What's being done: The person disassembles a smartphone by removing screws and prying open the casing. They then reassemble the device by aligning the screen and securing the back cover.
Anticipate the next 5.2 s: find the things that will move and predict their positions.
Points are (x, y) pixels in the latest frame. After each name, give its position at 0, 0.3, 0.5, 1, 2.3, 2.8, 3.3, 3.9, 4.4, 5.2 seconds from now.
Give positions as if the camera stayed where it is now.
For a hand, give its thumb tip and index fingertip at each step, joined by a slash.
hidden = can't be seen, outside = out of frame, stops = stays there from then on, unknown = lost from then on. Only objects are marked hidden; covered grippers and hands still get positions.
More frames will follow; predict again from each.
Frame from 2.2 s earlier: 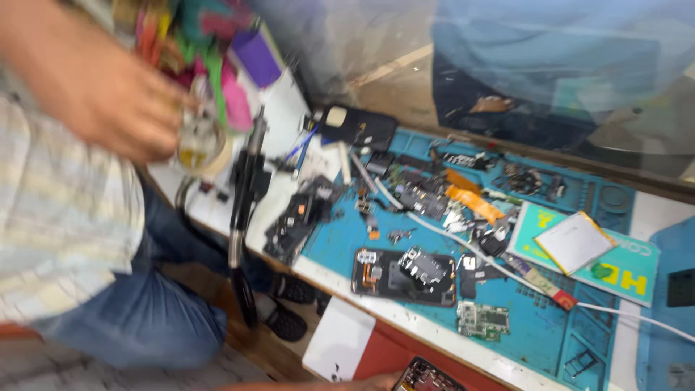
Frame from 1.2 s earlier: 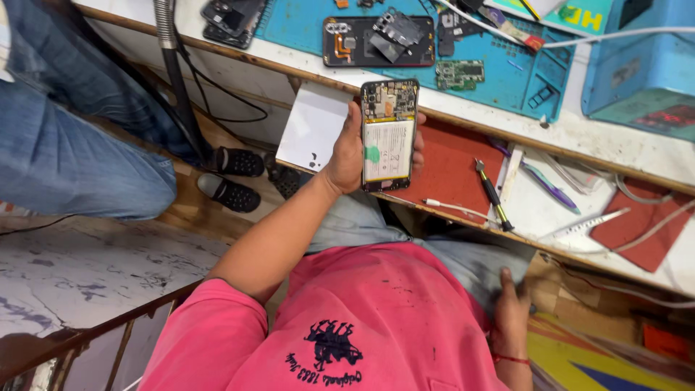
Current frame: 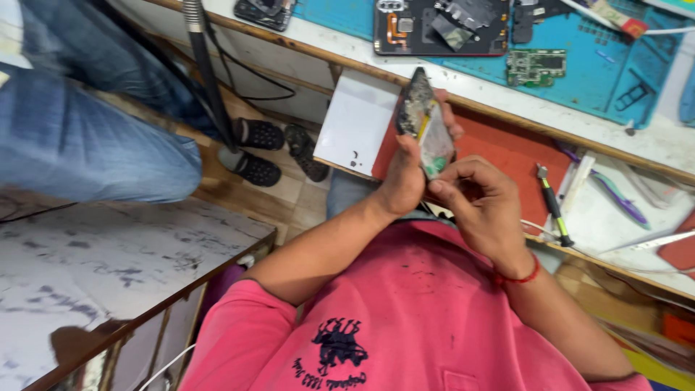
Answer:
opened smartphone with exposed battery: (425, 128) (427, 127) (447, 134) (461, 137) (508, 125) (493, 130) (489, 138) (474, 140) outside outside
left hand: (395, 140)/(439, 94) (391, 131)/(440, 95) (408, 129)/(470, 108) (439, 162)/(481, 113) (519, 144)/(500, 106) (509, 109)/(490, 143) (506, 122)/(499, 144) (412, 94)/(504, 94) (519, 174)/(550, 119) (498, 185)/(515, 176)
right hand: (431, 183)/(438, 176) (437, 196)/(441, 185) (457, 189)/(457, 172) (459, 189)/(467, 166) (472, 193)/(475, 172) (459, 182)/(452, 189) (453, 187)/(454, 195) (463, 201)/(509, 157) outside outside

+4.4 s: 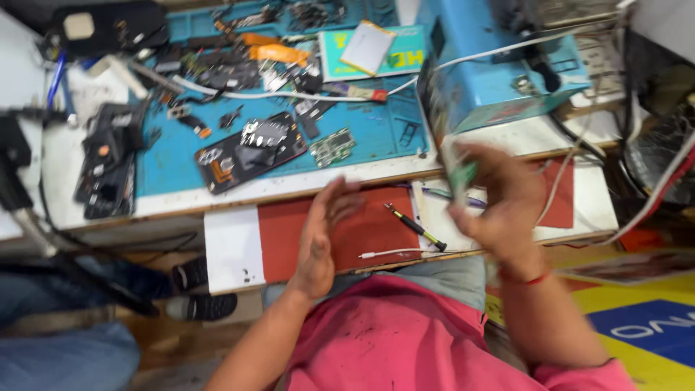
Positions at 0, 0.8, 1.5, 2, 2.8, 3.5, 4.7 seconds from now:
opened smartphone with exposed battery: (458, 176) outside outside outside outside outside outside
left hand: (317, 241)/(341, 181) (324, 249)/(354, 225) (335, 245)/(362, 230) (339, 246)/(362, 234) (338, 246)/(362, 234) (338, 245)/(364, 234) (328, 240)/(356, 232)
right hand: (445, 195)/(460, 137) (557, 19)/outside (575, 11)/outside (556, 13)/outside (550, 22)/outside (540, 35)/(566, 1) (574, 5)/outside

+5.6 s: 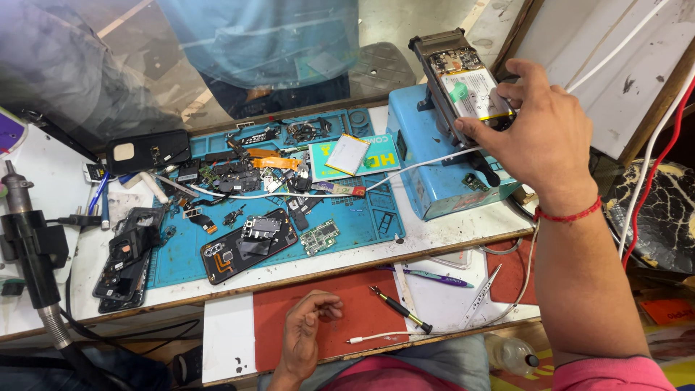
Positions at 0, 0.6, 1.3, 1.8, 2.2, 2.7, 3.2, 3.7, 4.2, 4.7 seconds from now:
black and yellow screwdriver: (400, 308) (400, 308) (400, 308) (400, 308) (400, 308) (396, 295) stops
flat white strip: (404, 289) (404, 289) (404, 289) (404, 289) (404, 289) (404, 289) (420, 264) (429, 266) (429, 266) hidden
purple toothbrush: (430, 276) (430, 276) (430, 276) (430, 276) (430, 276) (430, 276) (430, 276) (430, 276) (430, 276) (409, 266)
white drawer with red mat: (386, 310) (386, 310) (386, 310) (386, 310) (386, 310) (386, 310) (386, 310) (390, 281) (402, 283) (395, 291)
left hand: (309, 313)/(339, 305) (310, 299)/(333, 286) (311, 305)/(336, 289) (330, 309)/(339, 297) (368, 326)/(350, 323) (366, 311)/(359, 294) (360, 303)/(354, 289) (363, 345)/(352, 316) (374, 351)/(369, 337) (329, 235)/(318, 216)

